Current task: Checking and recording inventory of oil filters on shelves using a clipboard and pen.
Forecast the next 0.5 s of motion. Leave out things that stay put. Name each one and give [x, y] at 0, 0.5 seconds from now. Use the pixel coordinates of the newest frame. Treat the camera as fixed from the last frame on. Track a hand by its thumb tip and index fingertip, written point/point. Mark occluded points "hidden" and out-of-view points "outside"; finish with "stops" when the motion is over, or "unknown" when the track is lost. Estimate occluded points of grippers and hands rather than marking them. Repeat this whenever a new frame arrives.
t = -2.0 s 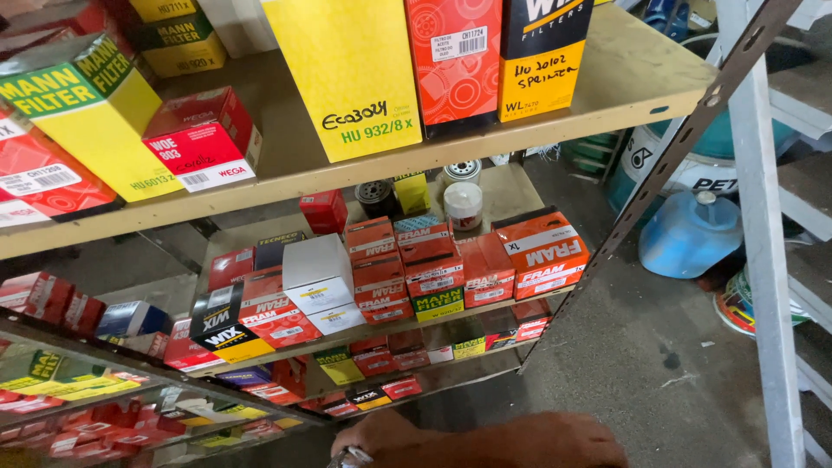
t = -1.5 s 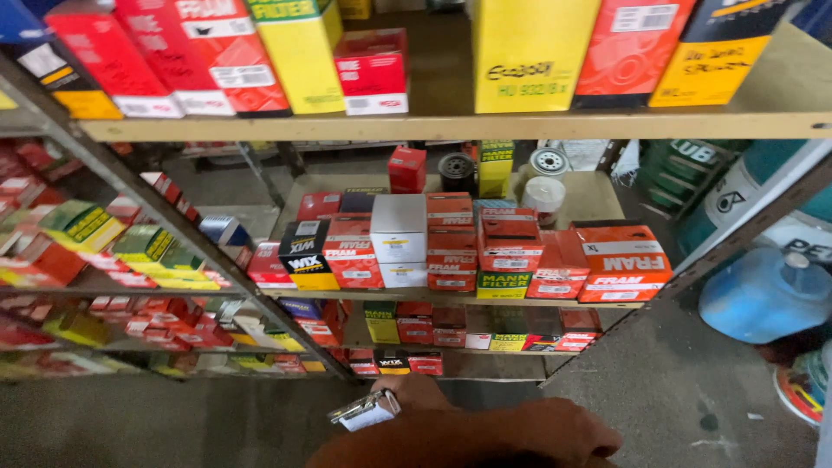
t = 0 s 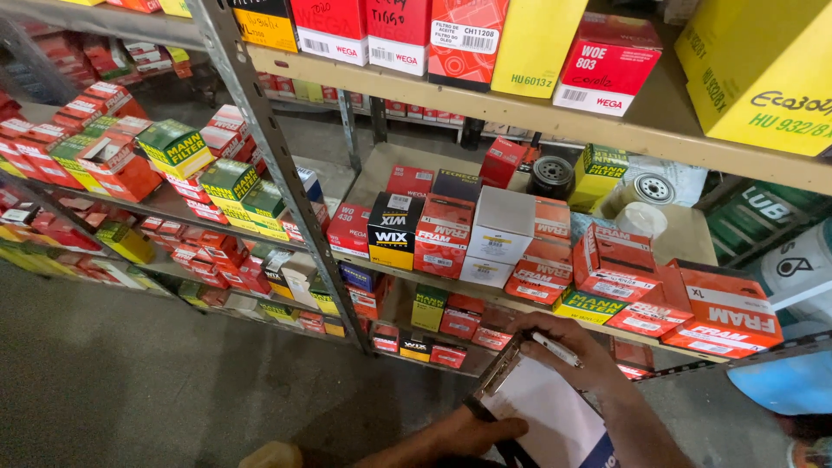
clipboard with notepad: [543, 413] [528, 401]
white and black pen: [555, 350] [604, 386]
left hand: [522, 420]/[528, 408] [505, 400]/[502, 379]
right hand: [523, 345]/[508, 330] [565, 373]/[553, 373]

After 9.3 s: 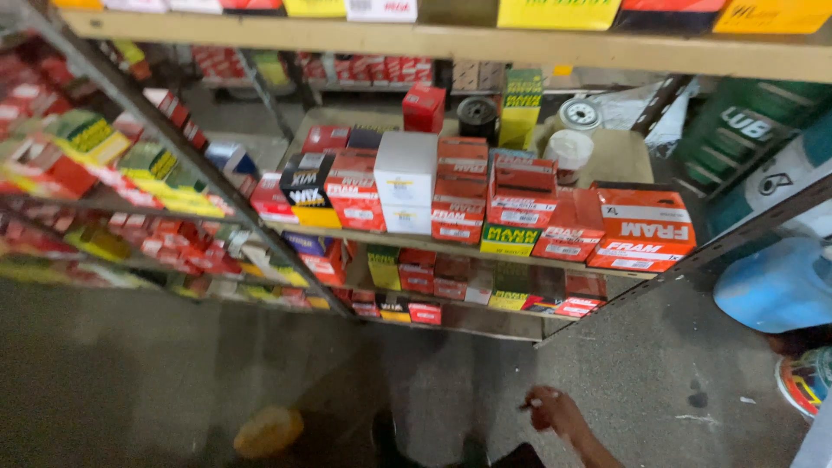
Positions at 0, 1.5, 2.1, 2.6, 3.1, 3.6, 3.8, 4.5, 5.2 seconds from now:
clipboard with notepad: hidden [524, 401] [516, 407] [515, 414] [512, 413] [508, 418] stops
white and black pen: [530, 406] outside outside outside [584, 467] outside outside outside outside
left hand: outside/[280, 454] [519, 447]/[526, 425] outside/[546, 448] outside/[544, 443] outside/[536, 438] outside/[534, 449] outside/[533, 449] outside/[531, 447] outside/[533, 460]
right hand: [535, 385]/[527, 402] outside outside/[524, 464] outside/[515, 462] [523, 464]/[512, 455] [519, 466]/[512, 460] [520, 467]/[513, 460] [525, 465]/[519, 461] [520, 462]/[513, 457]

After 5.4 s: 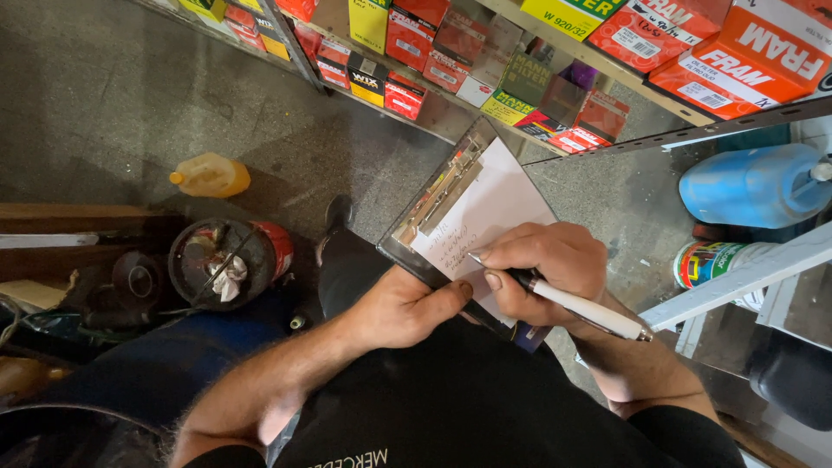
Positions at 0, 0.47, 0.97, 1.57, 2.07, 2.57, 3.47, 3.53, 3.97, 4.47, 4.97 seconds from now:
clipboard with notepad: [477, 227] [477, 228] [476, 228] [474, 235] [470, 238] [467, 237] [395, 242] [390, 242] [373, 237] [386, 234] [390, 239]
white and black pen: [562, 298] [564, 297] [579, 299] [565, 301] [566, 306] [571, 305] [432, 296] [416, 298] [374, 311] [390, 288] [396, 294]
left hand: [469, 279]/[497, 255] [466, 293]/[494, 271] [464, 282]/[494, 267] [462, 287]/[489, 283] [459, 297]/[487, 288] [459, 286]/[476, 242] [392, 292]/[419, 240] [385, 293]/[411, 239] [366, 291]/[384, 235] [378, 282]/[396, 228] [377, 287]/[400, 223]
right hand: [491, 268]/[486, 263] [491, 267]/[488, 260] [505, 270]/[502, 262] [493, 270]/[488, 263] [493, 273]/[491, 267] [501, 278]/[498, 263] [383, 292]/[401, 276] [373, 299]/[391, 278] [340, 321]/[348, 287] [359, 296]/[367, 267] [364, 299]/[373, 271]

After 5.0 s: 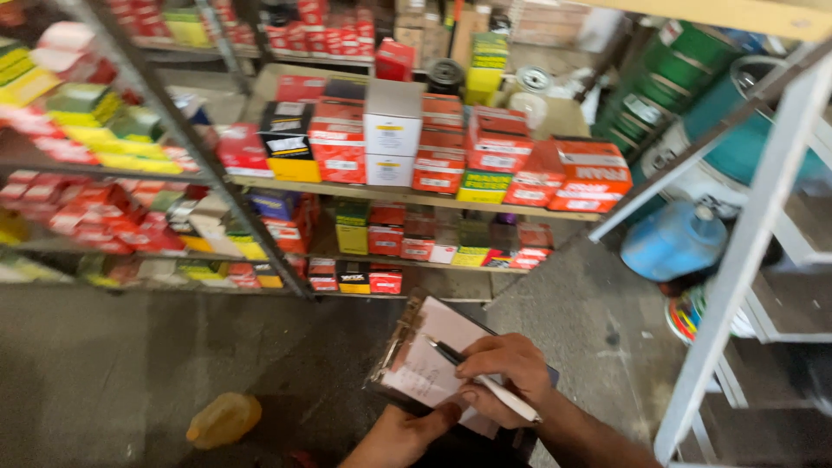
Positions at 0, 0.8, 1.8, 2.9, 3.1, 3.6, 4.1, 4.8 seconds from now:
clipboard with notepad: [449, 367] [441, 373] [440, 371] [437, 374] [436, 376] [468, 354] [516, 334] [520, 334]
white and black pen: [484, 380] [467, 385] [468, 385] [461, 388] [464, 387] [518, 362] [577, 335] [581, 331]
left hand: [456, 407]/[450, 354] [450, 410]/[451, 361] [450, 408]/[450, 361] [446, 412]/[444, 358] [448, 411]/[442, 354] [484, 390]/[476, 343] [527, 368]/[524, 330] [534, 367]/[525, 329]
right hand: [466, 392]/[462, 372] [450, 398]/[448, 381] [450, 396]/[448, 379] [445, 399]/[440, 383] [446, 401]/[442, 382] [501, 373]/[496, 358] [560, 343]/[552, 332] [566, 340]/[557, 331]

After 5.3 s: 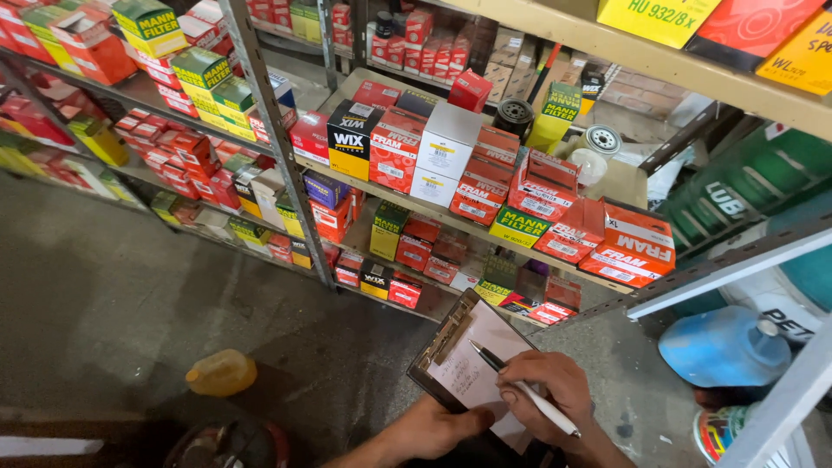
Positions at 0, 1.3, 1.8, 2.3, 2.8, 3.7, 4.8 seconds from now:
clipboard with notepad: [486, 372] [490, 359] [502, 362] [499, 363] [493, 363] [493, 362] [496, 372]
white and black pen: [525, 389] [558, 413] [567, 441] [562, 438] [555, 430] [563, 425] [574, 434]
left hand: [491, 414]/[500, 379] [479, 402]/[488, 376] [503, 410]/[522, 398] [500, 412]/[524, 396] [488, 416]/[512, 387] [493, 416]/[513, 387] [498, 427]/[518, 405]
right hand: [507, 389]/[505, 377] [525, 403]/[523, 383] [512, 425]/[511, 408] [510, 422]/[506, 411] [506, 415]/[499, 402] [510, 407]/[506, 397] [524, 414]/[521, 403]

